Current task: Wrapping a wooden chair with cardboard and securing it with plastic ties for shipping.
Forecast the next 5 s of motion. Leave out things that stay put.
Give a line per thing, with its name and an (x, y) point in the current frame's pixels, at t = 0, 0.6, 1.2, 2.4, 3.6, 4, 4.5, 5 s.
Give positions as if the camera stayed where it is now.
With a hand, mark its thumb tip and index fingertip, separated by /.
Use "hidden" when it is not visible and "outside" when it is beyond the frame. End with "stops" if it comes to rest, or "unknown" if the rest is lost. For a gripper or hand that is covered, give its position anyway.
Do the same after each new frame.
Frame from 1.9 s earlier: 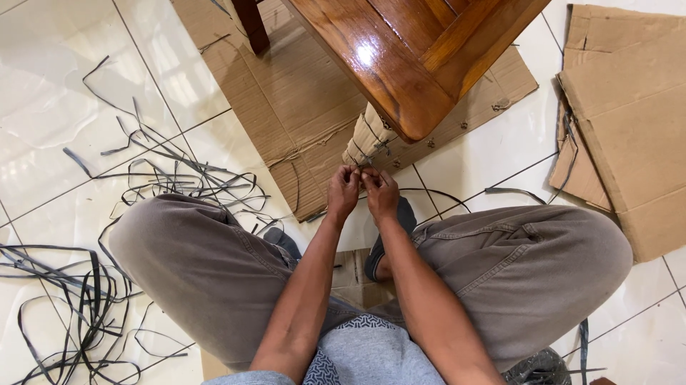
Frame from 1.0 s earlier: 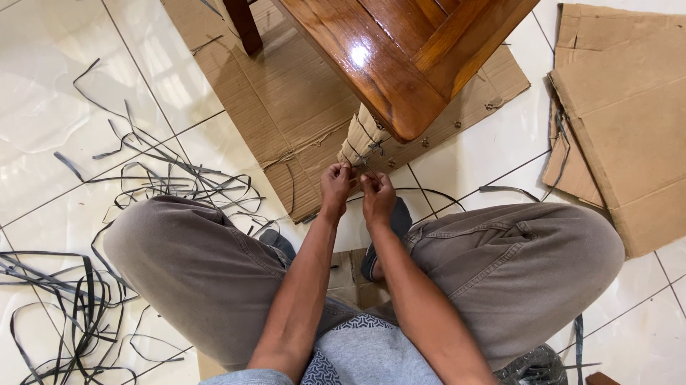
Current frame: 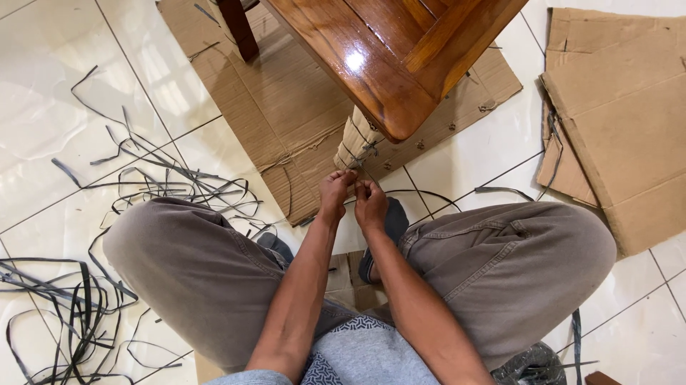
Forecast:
glossy wooden chair: (388, 43) (388, 43) (388, 43) outside outside outside outside outside
black plastic tie: (349, 171) (352, 164) (451, 154) stops
left hand: (354, 171)/(352, 172) (348, 168)/(345, 165) (256, 30)/(255, 21) outside outside (191, 78)/(177, 74) (189, 85)/(165, 70) (244, 159)/(200, 137)
right hand: (359, 184)/(356, 186) (364, 182)/(368, 187) (451, 97)/(448, 84) (512, 10)/outside outside outside/(594, 15) (601, 18)/(586, 23) (626, 20)/(599, 30)

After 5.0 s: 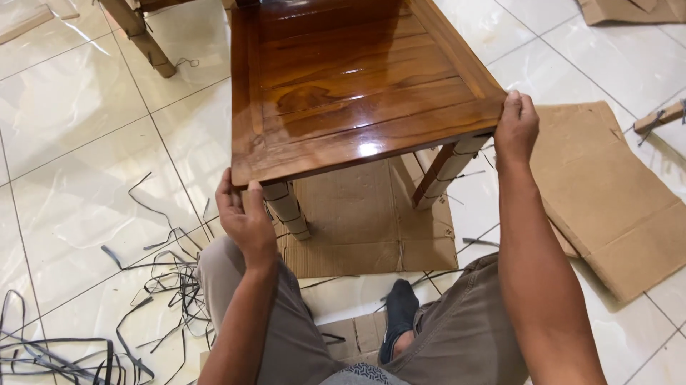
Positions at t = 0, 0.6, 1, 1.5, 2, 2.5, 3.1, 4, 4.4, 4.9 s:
glossy wooden chair: (343, 86) (321, 84) (337, 94) stops
smooth folded cardboard sheet: (600, 203) (600, 203) (600, 203) (600, 203) (600, 203) (593, 192) (563, 198) (609, 294) (597, 289) (597, 283)
left hand: (258, 182)/(229, 168) (459, 183)/(464, 177) (533, 199)/(536, 199) (556, 222)/(555, 222) (542, 236)/(543, 238) (537, 235)/(539, 238) (521, 230)/(498, 220) (526, 276)/(524, 267) (501, 274)/(504, 267) (501, 272)/(500, 263)
right hand: (512, 94)/(501, 102) (493, 125)/(512, 99) (550, 187)/(549, 175) (658, 257)/(649, 255) (578, 281)/(585, 292) (605, 291)/(620, 308) (549, 292)/(549, 288) (513, 331)/(521, 332) (497, 326)/(487, 323) (516, 245)/(511, 247)

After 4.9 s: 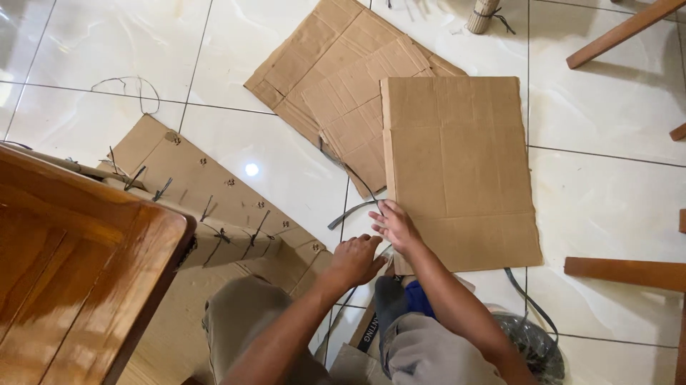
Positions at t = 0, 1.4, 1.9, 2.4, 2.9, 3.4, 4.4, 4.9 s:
creased cardboard sheet with flaps: (316, 59) (342, 68) (307, 82) (235, 88) (192, 162) (166, 303) (99, 339) (11, 335)
smooth folded cardboard sheet: (459, 173) (494, 160) (475, 194) (468, 191) (427, 238) stops
small cardboard piece: (356, 115) (404, 147) (372, 215) (366, 212) (332, 232) stops
left hand: (381, 258)/(378, 243) (371, 170)/(375, 175) (261, 150)/(269, 139) (208, 133)/(216, 128) (205, 189)/(226, 185) outside outside outside
right hand: (380, 201)/(381, 199) (458, 245)/(453, 240) (420, 280)/(412, 287) (410, 283)/(412, 292) (341, 225)/(363, 184) (297, 257)/(302, 222) (202, 173)/(219, 168) (171, 199)/(159, 184)

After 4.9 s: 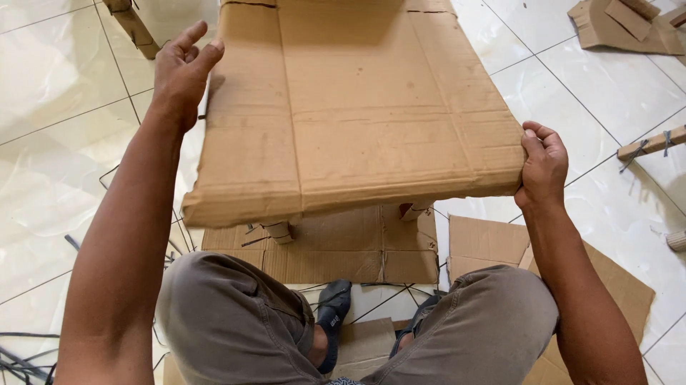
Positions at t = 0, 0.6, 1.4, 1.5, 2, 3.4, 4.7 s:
creased cardboard sheet with flaps: (354, 107) (340, 96) (347, 109) (352, 96) (347, 96) (347, 92) (340, 87)
left hand: (219, 48)/(201, 25) (217, 119)/(194, 85) (204, 147)/(187, 123) (210, 122)/(199, 108) (334, 215)/(339, 156) (299, 174)/(322, 141) (249, 167)/(265, 138)
right hand: (530, 135)/(526, 124) (504, 114)/(494, 108) (502, 120)/(504, 110) (504, 116)/(504, 109) (428, 152)/(442, 109) (400, 161)/(392, 124) (395, 181)/(397, 134)

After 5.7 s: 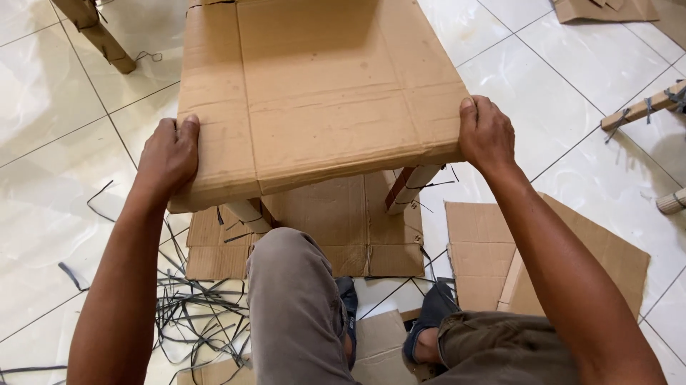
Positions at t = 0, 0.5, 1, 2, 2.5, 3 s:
creased cardboard sheet with flaps: (316, 91) (315, 93) (316, 87) (310, 74) stops
left hand: (197, 119)/(185, 133) (193, 115)/(197, 138) (178, 122)/(156, 118) outside/(126, 371) outside (174, 384)/(169, 377)
right hand: (466, 103)/(468, 106) (467, 103)/(464, 104) (459, 107)/(462, 102) (204, 253)/(196, 253) (246, 296)/(241, 288) (199, 337)/(195, 334)

